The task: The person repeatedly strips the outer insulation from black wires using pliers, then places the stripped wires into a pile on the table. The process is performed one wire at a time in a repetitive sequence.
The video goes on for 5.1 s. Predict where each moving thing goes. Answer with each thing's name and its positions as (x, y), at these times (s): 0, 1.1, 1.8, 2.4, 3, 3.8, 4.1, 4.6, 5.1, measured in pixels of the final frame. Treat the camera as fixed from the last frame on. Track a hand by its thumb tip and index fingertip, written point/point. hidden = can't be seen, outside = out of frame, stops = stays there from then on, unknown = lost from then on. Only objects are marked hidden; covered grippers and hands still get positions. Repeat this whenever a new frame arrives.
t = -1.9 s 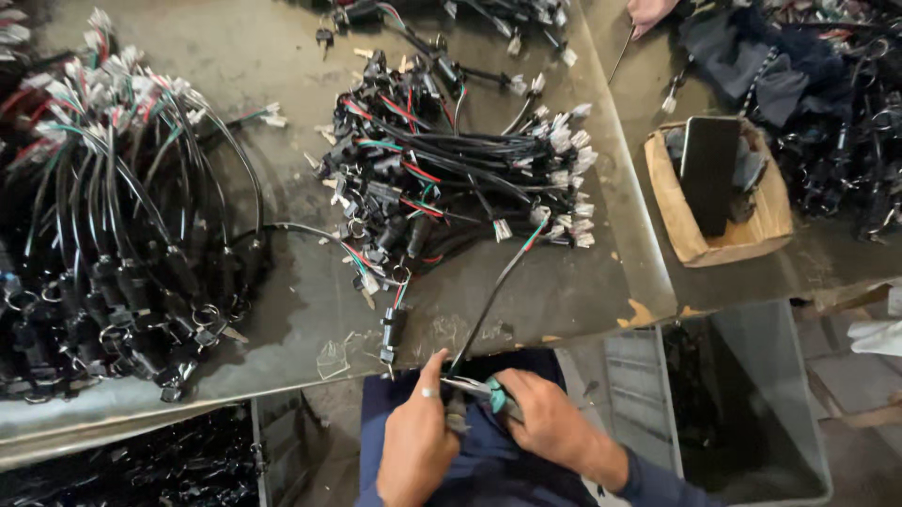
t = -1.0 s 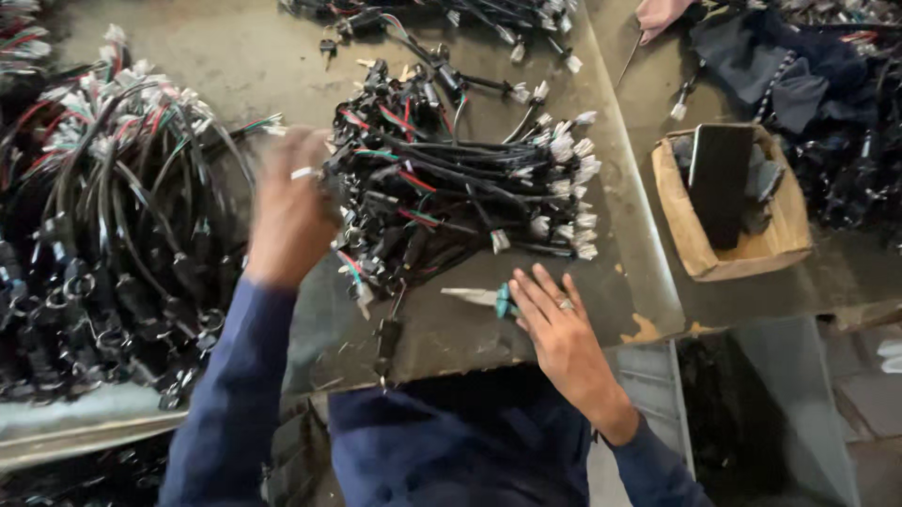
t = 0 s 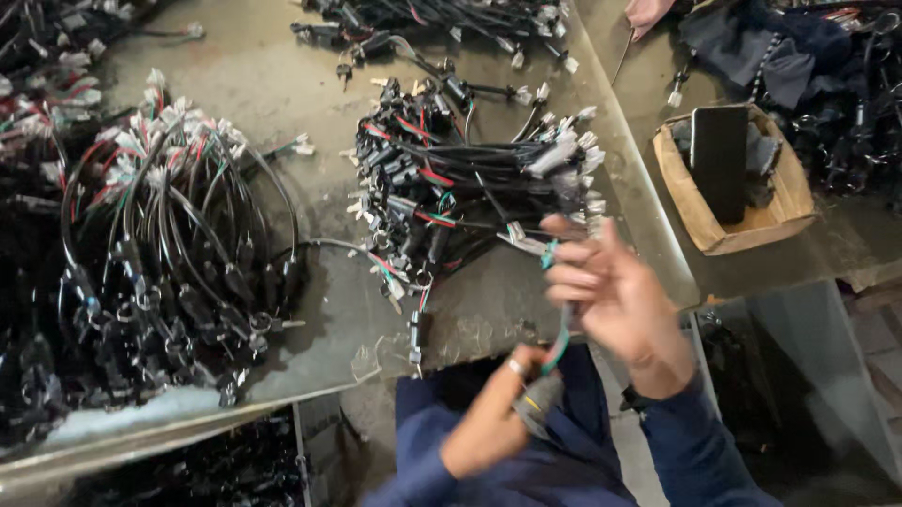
teal-handled needle-nose pliers: (547, 253) (547, 253) (547, 253) (547, 253) (547, 253) (546, 258) (551, 381) (536, 379) (545, 359)
black cable with key switch: (567, 317) (564, 302) (596, 362) (502, 319) (515, 301) (511, 313) (493, 301) (552, 305) (513, 291)
left hand: (554, 392)/(551, 376) (516, 404)/(523, 395) (505, 400)/(499, 363) (479, 381)/(468, 358) (499, 380)/(508, 362) (475, 381)/(466, 373) (481, 373)/(473, 363) (497, 384)/(500, 359) (509, 374)/(494, 337)
right hand: (615, 227)/(566, 234) (542, 350)/(525, 354) (512, 387)/(520, 380) (496, 393)/(481, 370) (524, 398)/(516, 386) (545, 277)/(566, 249) (547, 409)/(544, 384) (548, 395)/(528, 366) (576, 385)/(546, 344)

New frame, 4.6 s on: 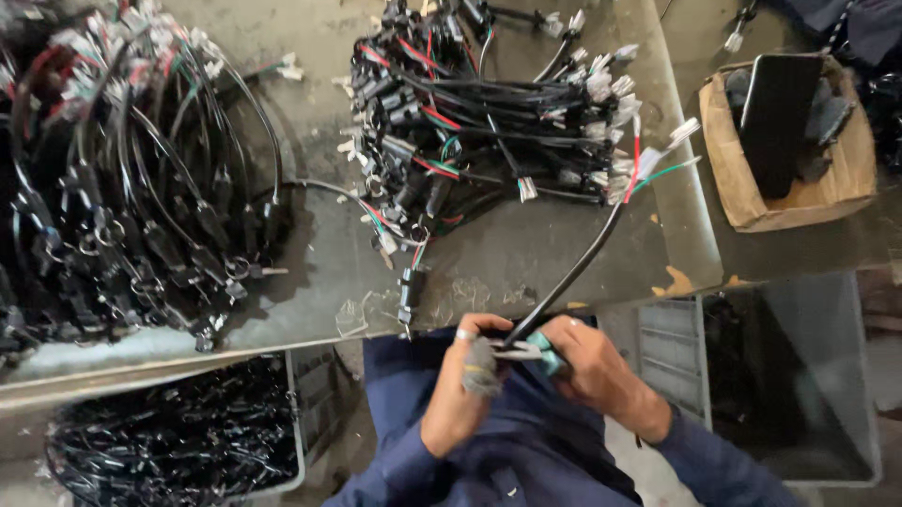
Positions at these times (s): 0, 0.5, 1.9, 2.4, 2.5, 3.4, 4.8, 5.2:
teal-handled needle-nose pliers: (543, 353) (551, 330) (535, 346) (538, 362) (538, 364) (544, 350) (540, 209) (540, 209)
black cable with key switch: (571, 276) (531, 254) (557, 272) (556, 290) (563, 289) hidden (220, 119) (220, 119)
black cable with key switch: hidden hidden hidden hidden hidden hidden (570, 321) (595, 317)
left hand: (501, 356)/(506, 329) (513, 344)/(502, 303) (474, 353)/(470, 326) (512, 377)/(511, 339) (521, 383)/(521, 344) (350, 344)/(343, 315) (536, 366)/(540, 340) (541, 376)/(547, 355)
right hand: (553, 368)/(535, 338) (584, 359)/(557, 314) (545, 365)/(542, 339) (532, 373)/(522, 352) (528, 371)/(519, 354) (527, 351)/(534, 329) (684, 249)/(624, 258) (755, 184)/(700, 210)

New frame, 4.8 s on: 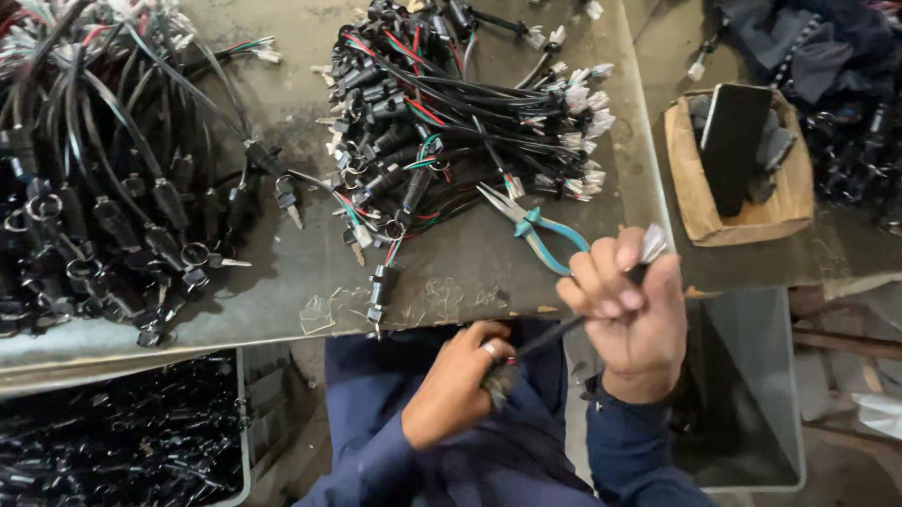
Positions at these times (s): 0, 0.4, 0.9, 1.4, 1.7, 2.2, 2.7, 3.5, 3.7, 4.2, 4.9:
black cable with key switch: (557, 332) (581, 329) (503, 255) (490, 248) (545, 286) (578, 272) (599, 333) (576, 326) (532, 270) (493, 268) (558, 275)
left hand: (517, 376)/(522, 351) (521, 386)/(527, 366) (481, 343)/(486, 334) (469, 338)/(476, 323) (494, 369)/(501, 351) (504, 359)/(509, 349) (481, 364)/(480, 331) (489, 374)/(488, 337) (466, 346)/(457, 315) (461, 350)/(461, 328) (519, 354)/(507, 315)
right hand: (673, 267)/(617, 272) (737, 212)/(684, 233) (656, 17)/(645, 48) (599, 91)/(626, 124) (595, 156)/(550, 158) (572, 288)/(546, 298) (504, 354)/(504, 346) (486, 360)/(504, 319) (490, 362)/(492, 326) (471, 387)/(460, 343) (511, 354)/(514, 328)

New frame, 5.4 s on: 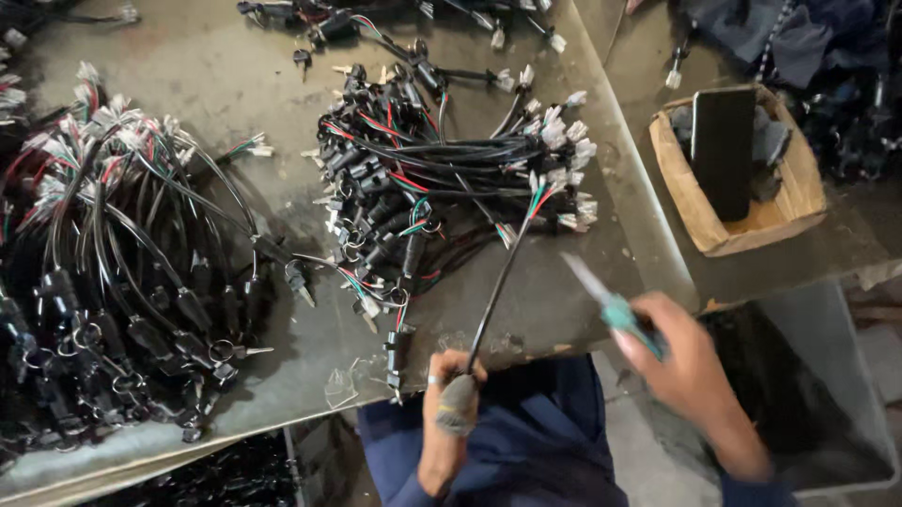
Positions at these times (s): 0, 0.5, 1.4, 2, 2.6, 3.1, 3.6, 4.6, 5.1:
teal-handled needle-nose pliers: (617, 313) (544, 412) (528, 400) (531, 397) (527, 404) (522, 411) (535, 423) (492, 309) (499, 270)
black cable with key switch: (496, 293) (570, 341) (494, 311) (490, 308) (497, 318) (509, 326) (535, 370) hidden hidden
left hand: (472, 375)/(473, 368) (513, 416)/(517, 390) (486, 420)/(479, 378) (489, 406)/(481, 393) (474, 407)/(466, 385) (469, 414)/(462, 376) (512, 457)/(511, 403) (213, 319)/(159, 285) (412, 261)/(422, 227)
right hand: (594, 346)/(607, 311) (555, 433)/(534, 393) (562, 430)/(533, 383) (564, 411)/(536, 381) (542, 406)/(530, 385) (531, 432)/(521, 394) (511, 422)/(505, 405) (500, 338)/(502, 292) (548, 326)/(521, 289)

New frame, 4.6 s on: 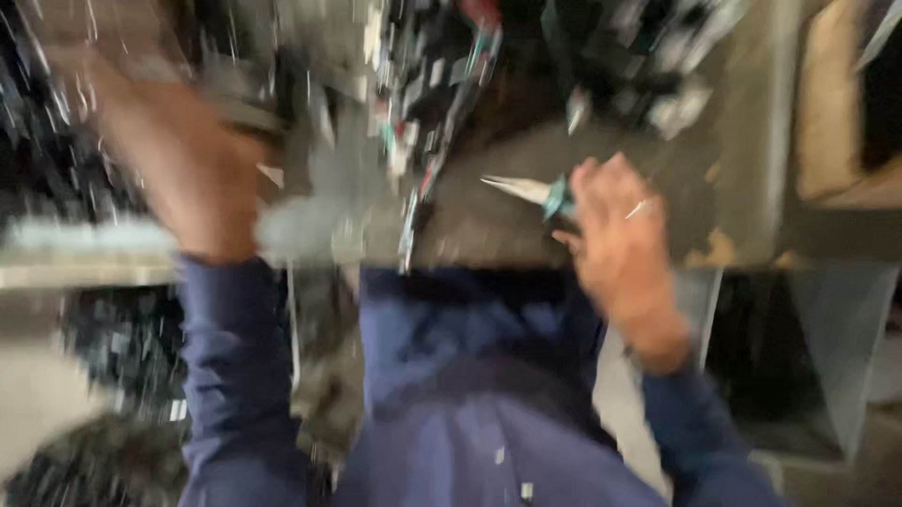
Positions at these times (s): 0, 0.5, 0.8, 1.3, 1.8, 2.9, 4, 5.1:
teal-handled needle-nose pliers: (555, 197) (594, 142) (594, 142) (594, 142) (594, 142) (594, 142) (594, 142) (557, 286)
black cable with key switch: hidden outside (663, 270) (631, 292) (571, 185) (573, 254) (605, 195) (606, 230)
left hand: (229, 129)/(164, 64) (490, 100)/(522, 45) (563, 332)/(577, 315) (537, 347)/(552, 321) (519, 269)/(531, 260) (513, 288)/(519, 241) (522, 270)/(506, 245) (498, 276)/(511, 253)
right hand: (553, 233)/(573, 179) (641, 226)/(616, 173) outside/(873, 116) outside/(848, 211) (555, 219)/(534, 222) (532, 278)/(527, 264) (581, 230)/(603, 194) (582, 314)/(556, 262)

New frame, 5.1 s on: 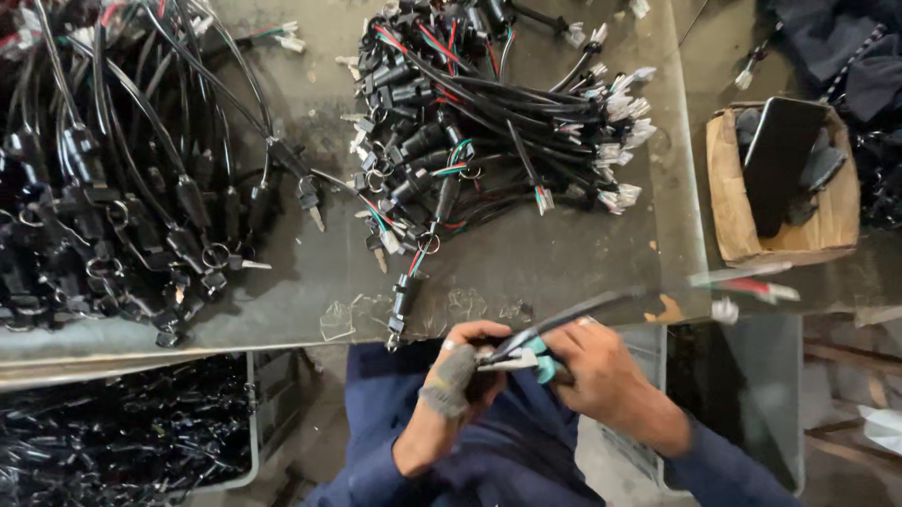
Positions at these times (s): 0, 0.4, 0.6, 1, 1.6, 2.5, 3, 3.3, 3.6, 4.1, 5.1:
teal-handled needle-nose pliers: (541, 361) (539, 379) (536, 380) (529, 381) (527, 392) (539, 396) (557, 309) (535, 278) (559, 256) stops
black cable with key switch: (578, 310) (519, 289) (518, 289) (520, 283) (525, 290) (581, 331) hidden hidden hidden hidden hidden
black cable with key switch: hidden hidden hidden hidden hidden hidden hidden hidden (462, 79) (552, 375) (588, 333)
left hand: (490, 354)/(499, 332) (490, 388)/(487, 356) (494, 378)/(489, 362) (475, 387)/(473, 349) (484, 384)/(482, 351) (507, 422)/(516, 365) (238, 225)/(222, 187) (374, 82)/(409, 31) (389, 91)/(410, 53) (528, 397)/(535, 369) (506, 379)/(499, 337)
right hand: (561, 382)/(536, 337) (563, 406)/(542, 364) (560, 413)/(536, 365) (540, 402)/(537, 379) (538, 414)/(530, 381) (516, 394)/(510, 373) (547, 324)/(557, 290) (558, 301)/(547, 268) (551, 325)/(548, 298) (697, 288)/(638, 324) (555, 351)/(557, 319)

